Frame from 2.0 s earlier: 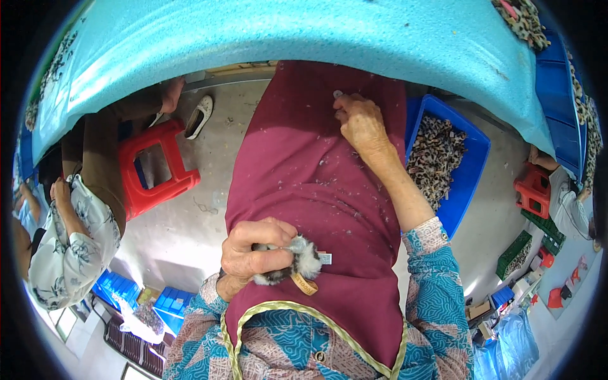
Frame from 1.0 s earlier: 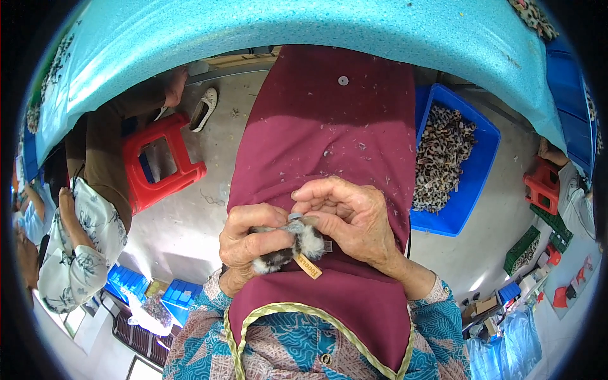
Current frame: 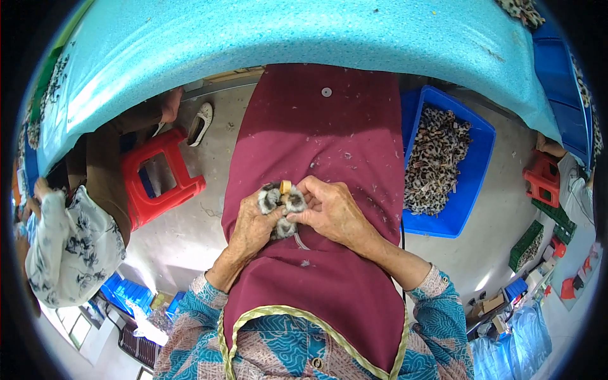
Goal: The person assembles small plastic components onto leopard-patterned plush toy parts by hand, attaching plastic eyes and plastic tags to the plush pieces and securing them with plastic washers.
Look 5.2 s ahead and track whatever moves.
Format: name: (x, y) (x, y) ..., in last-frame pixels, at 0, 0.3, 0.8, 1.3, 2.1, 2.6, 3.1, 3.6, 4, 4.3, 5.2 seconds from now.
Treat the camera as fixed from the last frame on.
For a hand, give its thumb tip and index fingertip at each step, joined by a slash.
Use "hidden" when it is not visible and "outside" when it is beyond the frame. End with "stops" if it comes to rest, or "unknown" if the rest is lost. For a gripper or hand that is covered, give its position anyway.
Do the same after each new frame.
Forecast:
leopard plush piece with orange patch and ribbon: (282, 206) (281, 209) (288, 205) (296, 216) (296, 229) (301, 228) (297, 214) (297, 218) (301, 221) (297, 211) (294, 199)
left hand: (285, 209)/(288, 194) (280, 206)/(280, 193) (279, 207)/(286, 192) (298, 224)/(290, 191) (281, 245)/(281, 234) (304, 242)/(302, 220) (287, 208)/(305, 196) (278, 192)/(300, 197) (286, 195)/(305, 200) (278, 187)/(302, 193) (275, 179)/(297, 180)
right hand: (292, 217)/(298, 200) (286, 210)/(293, 197) (305, 199)/(305, 188) (305, 204)/(304, 188) (315, 242)/(314, 235) (317, 212)/(318, 205) (312, 201)/(309, 191) (314, 193)/(308, 183) (309, 193)/(305, 183) (343, 144)/(342, 134) outside

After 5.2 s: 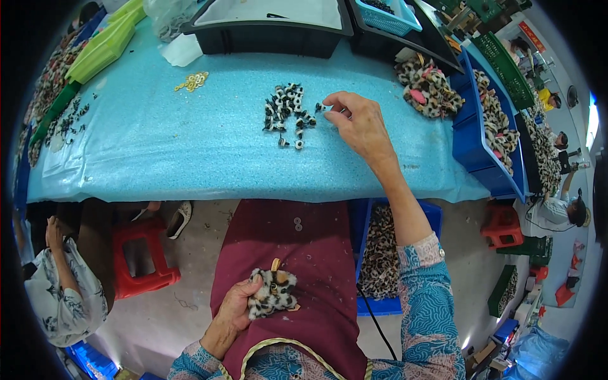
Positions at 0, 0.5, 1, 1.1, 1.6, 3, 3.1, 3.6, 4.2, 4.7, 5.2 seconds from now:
leopard plush piece with orange patch and ribbon: (272, 293) (273, 290) (278, 294) (277, 294) (280, 299) (292, 301) (286, 302) (265, 319) (282, 322) stops
small translucent plastic washer: (298, 227) (298, 227) (298, 227) (298, 227) (298, 227) (298, 227) (298, 227) (298, 227) (300, 227) (273, 304) (271, 306)
black and white plastic toy eye: (319, 108) (334, 107) (298, 286) (296, 289) (291, 300) hidden hidden hidden hidden hidden hidden
left hand: (257, 276)/(274, 278) (255, 273)/(279, 273) (266, 274)/(285, 276) (268, 276)/(285, 278) (280, 282)/(289, 288) (289, 309)/(292, 291) (280, 307)/(283, 291) (264, 309)/(257, 310) (262, 318)/(272, 317) stops
right hand: (328, 112)/(330, 107) (338, 115)/(336, 109) (301, 289)/(295, 281) (299, 292)/(292, 284) (297, 301)/(293, 288) (302, 284)/(296, 271) (297, 297)/(294, 284) (287, 336)/(280, 327) (306, 220)/(301, 213) (277, 303)/(272, 302) (278, 308)/(272, 306)

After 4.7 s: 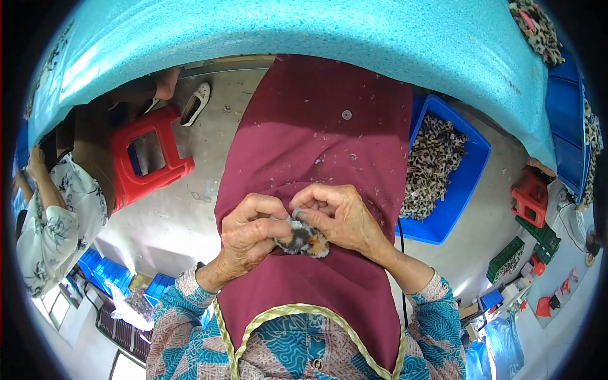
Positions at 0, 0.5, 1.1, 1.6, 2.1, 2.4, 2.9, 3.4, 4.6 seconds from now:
leopard plush piece with orange patch and ribbon: (304, 237) (302, 239) (299, 234) (299, 237) (296, 217) (300, 222) hidden hidden hidden
leopard plush piece with ribbon loop: (529, 23) (529, 23) (529, 23) (529, 23) (529, 23) (529, 23) (529, 23) (515, 21) (342, 177)
left hand: (281, 234)/(289, 232) (280, 234)/(287, 232) (296, 229)/(296, 207) (297, 237)/(300, 219) (288, 224)/(296, 200) (282, 252)/(310, 214) (331, 192)/(335, 182) (308, 167)/(310, 165) (342, 168)/(332, 170)
right hand: (302, 211)/(296, 209) (302, 219)/(296, 216) (303, 221)/(308, 217) (297, 247)/(312, 227) (318, 209)/(318, 193) (307, 198)/(307, 186) (497, 178)/(503, 169) (503, 28)/(516, 20) (351, 188)/(346, 164)

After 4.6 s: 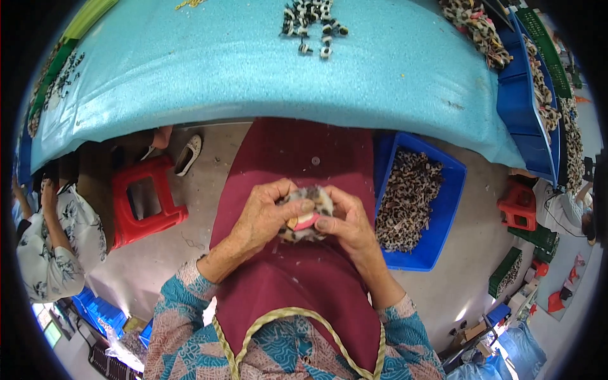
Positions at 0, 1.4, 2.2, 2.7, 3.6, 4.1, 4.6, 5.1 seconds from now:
leopard plush piece with ribbon loop: (305, 213) (294, 221) (287, 218) (282, 216) (280, 222) (281, 230) (275, 238) (281, 241)
left hand: (309, 206)/(301, 210) (284, 226)/(281, 237) (278, 222)/(276, 231) (270, 216)/(271, 223) (280, 236)/(274, 239) (279, 244)/(274, 243) (262, 234)/(255, 235) (278, 243)/(273, 247)
right hand: (317, 223)/(313, 203) (294, 227)/(299, 212) (287, 229)/(291, 216) (281, 227)/(280, 209) (284, 225)/(285, 215) (286, 235)/(292, 229) (280, 241)/(289, 231) (278, 248)/(286, 235)

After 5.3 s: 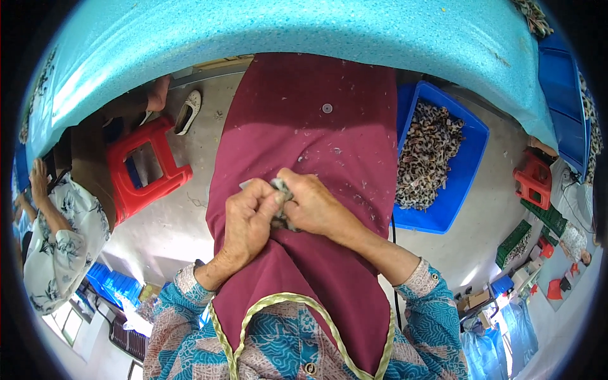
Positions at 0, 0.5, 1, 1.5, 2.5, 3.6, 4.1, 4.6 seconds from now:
leopard plush piece with ribbon loop: (281, 199) (285, 195) (282, 199) (285, 206) (319, 213) (303, 200) (299, 178) (301, 181)
black and white plastic toy eye: hidden hidden hidden hidden hidden outside (409, 7) (327, 181)
left hand: (281, 198)/(276, 204) (269, 183)/(268, 181) (298, 214)/(290, 192) (281, 184)/(299, 182) (304, 192)/(324, 189) (303, 194)/(314, 178) (291, 162)/(307, 151) (293, 160)/(311, 161)
right hand: (282, 205)/(289, 191) (288, 197)/(289, 187) (316, 188)/(306, 166) (309, 197)/(310, 191) (333, 182)/(340, 185) outside (416, 19)/(412, 2) (330, 186)/(325, 173)

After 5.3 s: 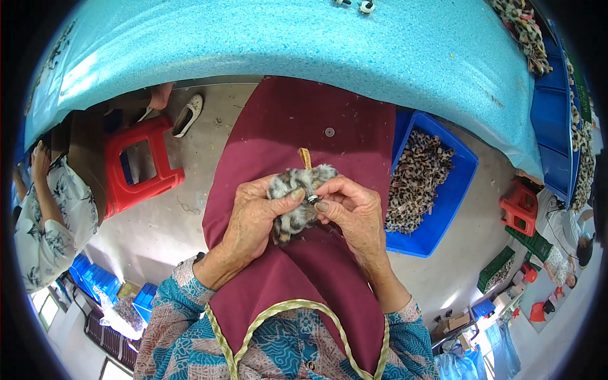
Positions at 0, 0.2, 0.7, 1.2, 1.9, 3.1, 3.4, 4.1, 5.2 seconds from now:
leopard plush piece with ribbon loop: (298, 200) (300, 203) (303, 213) (302, 232) (283, 216) (290, 215) (291, 214) (300, 214) (304, 217)
black and white plastic toy eye: (313, 199) (314, 204) hidden hidden (316, 228) (324, 201) (334, 202) (325, 212) (319, 214)
left hand: (300, 191)/(307, 183) (306, 215)/(305, 188) (315, 232)/(310, 209) (285, 240)/(304, 224) (286, 216)/(280, 205) (289, 204)/(299, 199) (289, 200)/(299, 197) (295, 195)/(310, 197) (305, 213)/(311, 202)
right hand: (315, 205)/(316, 193) (315, 206)/(316, 197) (315, 219)/(318, 215) (325, 232)/(324, 218) (315, 235)/(325, 216) (322, 208)/(316, 192) (338, 204)/(328, 192) (326, 220)/(324, 204) (324, 220)/(326, 207)

